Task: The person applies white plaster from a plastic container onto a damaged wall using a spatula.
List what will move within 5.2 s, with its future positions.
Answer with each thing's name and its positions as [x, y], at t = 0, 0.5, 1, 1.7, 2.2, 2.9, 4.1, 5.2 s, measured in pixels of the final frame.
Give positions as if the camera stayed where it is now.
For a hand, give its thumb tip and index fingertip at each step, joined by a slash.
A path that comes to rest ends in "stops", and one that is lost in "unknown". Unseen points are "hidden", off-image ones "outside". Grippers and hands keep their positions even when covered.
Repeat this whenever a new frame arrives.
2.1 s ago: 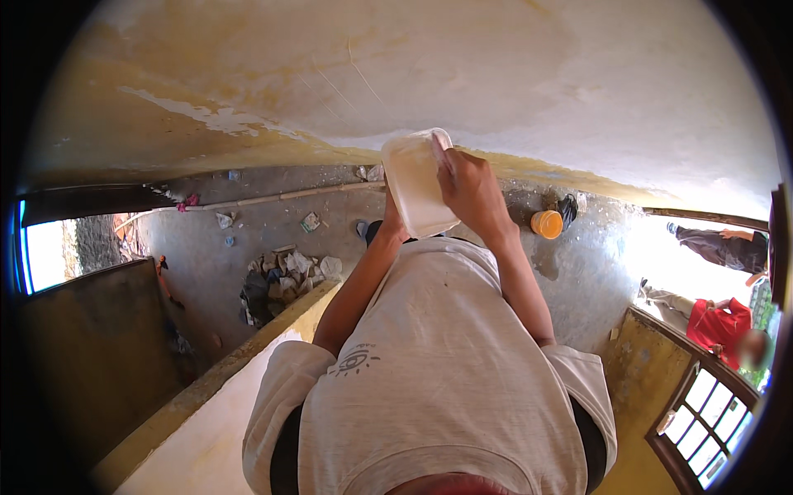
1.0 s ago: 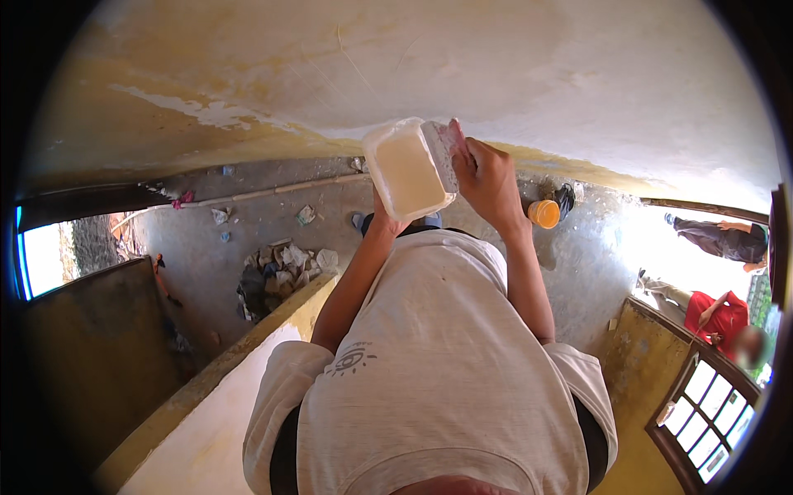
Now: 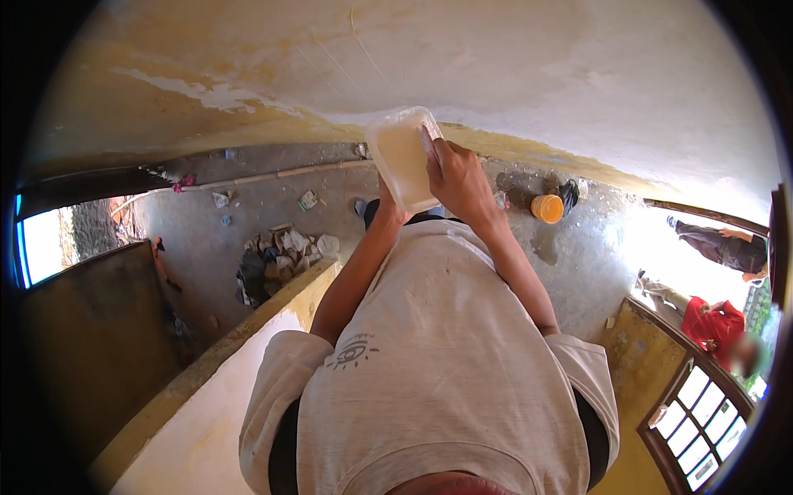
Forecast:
white plastic plaster container: [404, 161] [406, 152] [408, 152] [406, 151] [412, 151] [414, 140] [406, 165] [409, 163]
pink plastic spatula: [429, 146] [417, 140] [419, 148] [420, 138] [418, 143] [402, 153] [429, 150] [409, 159]
right hand: [435, 157]/[438, 155] [430, 148]/[437, 149] [429, 158]/[433, 156] [436, 146]/[441, 149] [431, 154]/[435, 152] [413, 159]/[417, 157] [437, 164]/[445, 166] [421, 177]/[426, 171]

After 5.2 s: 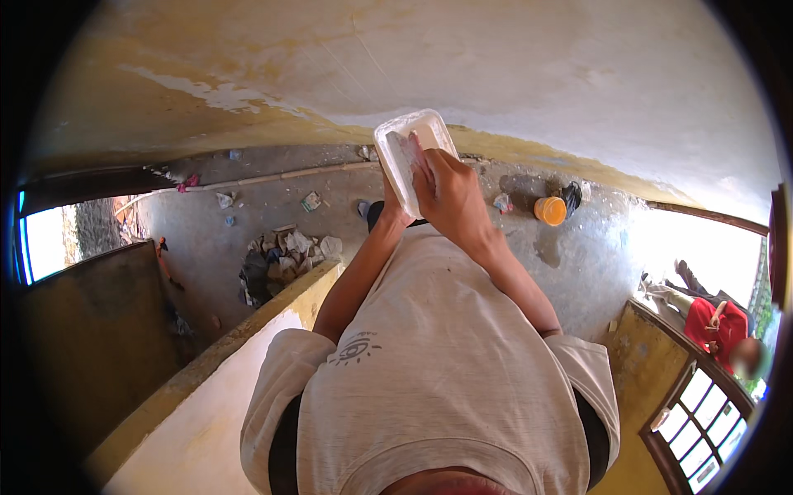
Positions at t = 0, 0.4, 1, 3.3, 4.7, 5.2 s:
pink plastic spatula: [410, 155] [418, 146] [443, 131] [386, 127] [378, 135] [376, 114]
left hand: [389, 154]/[416, 139] [392, 150]/[417, 134] [395, 137]/[422, 122] unknown
right hand: [422, 172]/[427, 166] [430, 158]/[435, 156] [453, 141]/[456, 143] [388, 131]/[383, 131] [376, 138]/[373, 136] [381, 114]/[378, 116]

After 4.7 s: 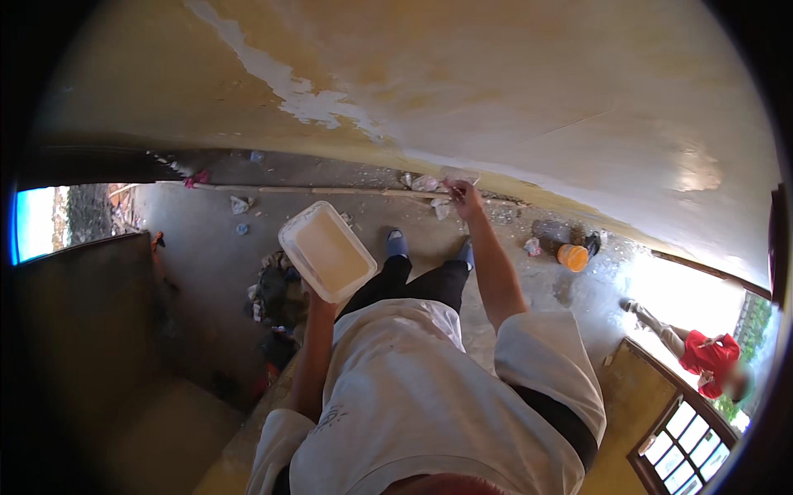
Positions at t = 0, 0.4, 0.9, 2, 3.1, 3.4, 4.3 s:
white plastic plaster container: hidden hidden [362, 206] [353, 232] [349, 250] [383, 237] hidden
pink plastic spatula: [458, 179] [468, 161] [607, 80] [483, 120] [473, 165] [496, 144] [501, 183]
right hand: [457, 183]/[452, 179] [474, 162]/[470, 163] [647, 137]/[629, 115] [498, 118]/[487, 121] [482, 166]/[475, 169] [517, 151]/[510, 154] [509, 188]/[502, 189]

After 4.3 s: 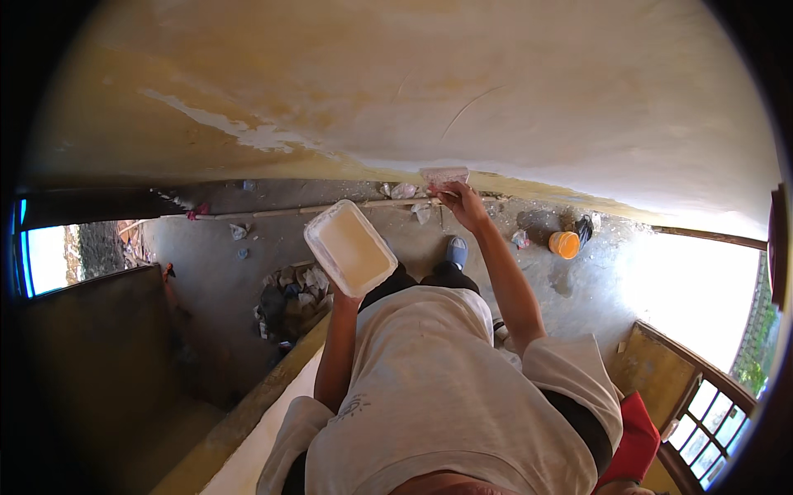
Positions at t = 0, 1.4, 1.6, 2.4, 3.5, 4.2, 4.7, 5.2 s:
white plastic plaster container: hidden [410, 260] [396, 274] [411, 248] [391, 270] hidden hidden [343, 220]
pink plastic spatula: [445, 179] [498, 185] [466, 188] [546, 157] [451, 149] [442, 180] [438, 159] [497, 110]
right hand: [454, 183]/[447, 185] [511, 189]/[502, 189] [469, 185]/[463, 187] [565, 178]/[555, 171] [467, 151]/[461, 151] [448, 183]/[448, 183] [450, 162]/[449, 162] [524, 135]/[505, 126]

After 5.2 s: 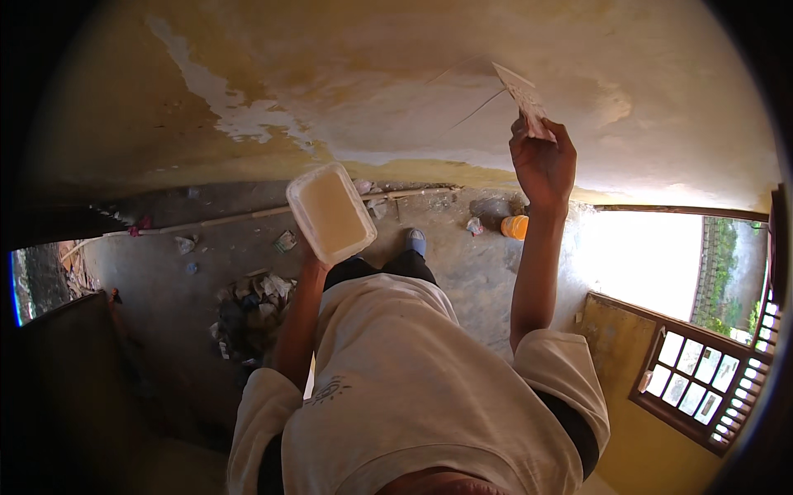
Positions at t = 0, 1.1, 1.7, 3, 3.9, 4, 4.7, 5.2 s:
white plastic plaster container: [332, 213] [345, 241] [345, 250] hidden [414, 260] [412, 266] [430, 253] [419, 266]
pink plastic spatula: [524, 101] [472, 168] [438, 157] [457, 170] [467, 165] [466, 161] [459, 177] [474, 150]
left hand: [301, 219]/[322, 205] [323, 246]/[342, 232] [325, 249]/[343, 234] unknown
right hand: [546, 123]/[531, 115] [482, 180]/[476, 177] [445, 160]/[441, 160] [466, 173]/[462, 173] [468, 171]/[464, 171] [472, 165]/[469, 165] [468, 184]/[464, 182] [487, 160]/[484, 160]

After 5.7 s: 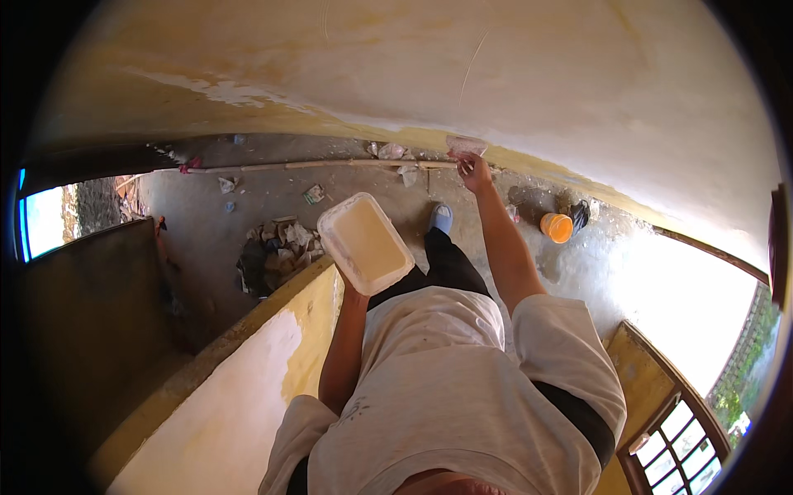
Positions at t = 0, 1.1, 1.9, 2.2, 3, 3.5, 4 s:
white plastic plaster container: [365, 244] [362, 244] [384, 174] [376, 193] [376, 229] [377, 222] [376, 207]
pink plastic spatula: [467, 147] [457, 135] [586, 18] [586, 124] [508, 148] [487, 163] [489, 139]
left hand: [336, 241]/[364, 221] [331, 245]/[353, 227] [350, 171]/[380, 158] [345, 192]/[375, 177] [350, 226]/[380, 204] [355, 211]/[380, 196] [352, 197]/[376, 182]
right hand: [470, 153]/[466, 151] [463, 143]/[459, 142] [645, 68]/[609, 45] [605, 165]/[595, 146] [519, 163]/[514, 161] [491, 170]/[488, 167] [494, 148]/[489, 145]

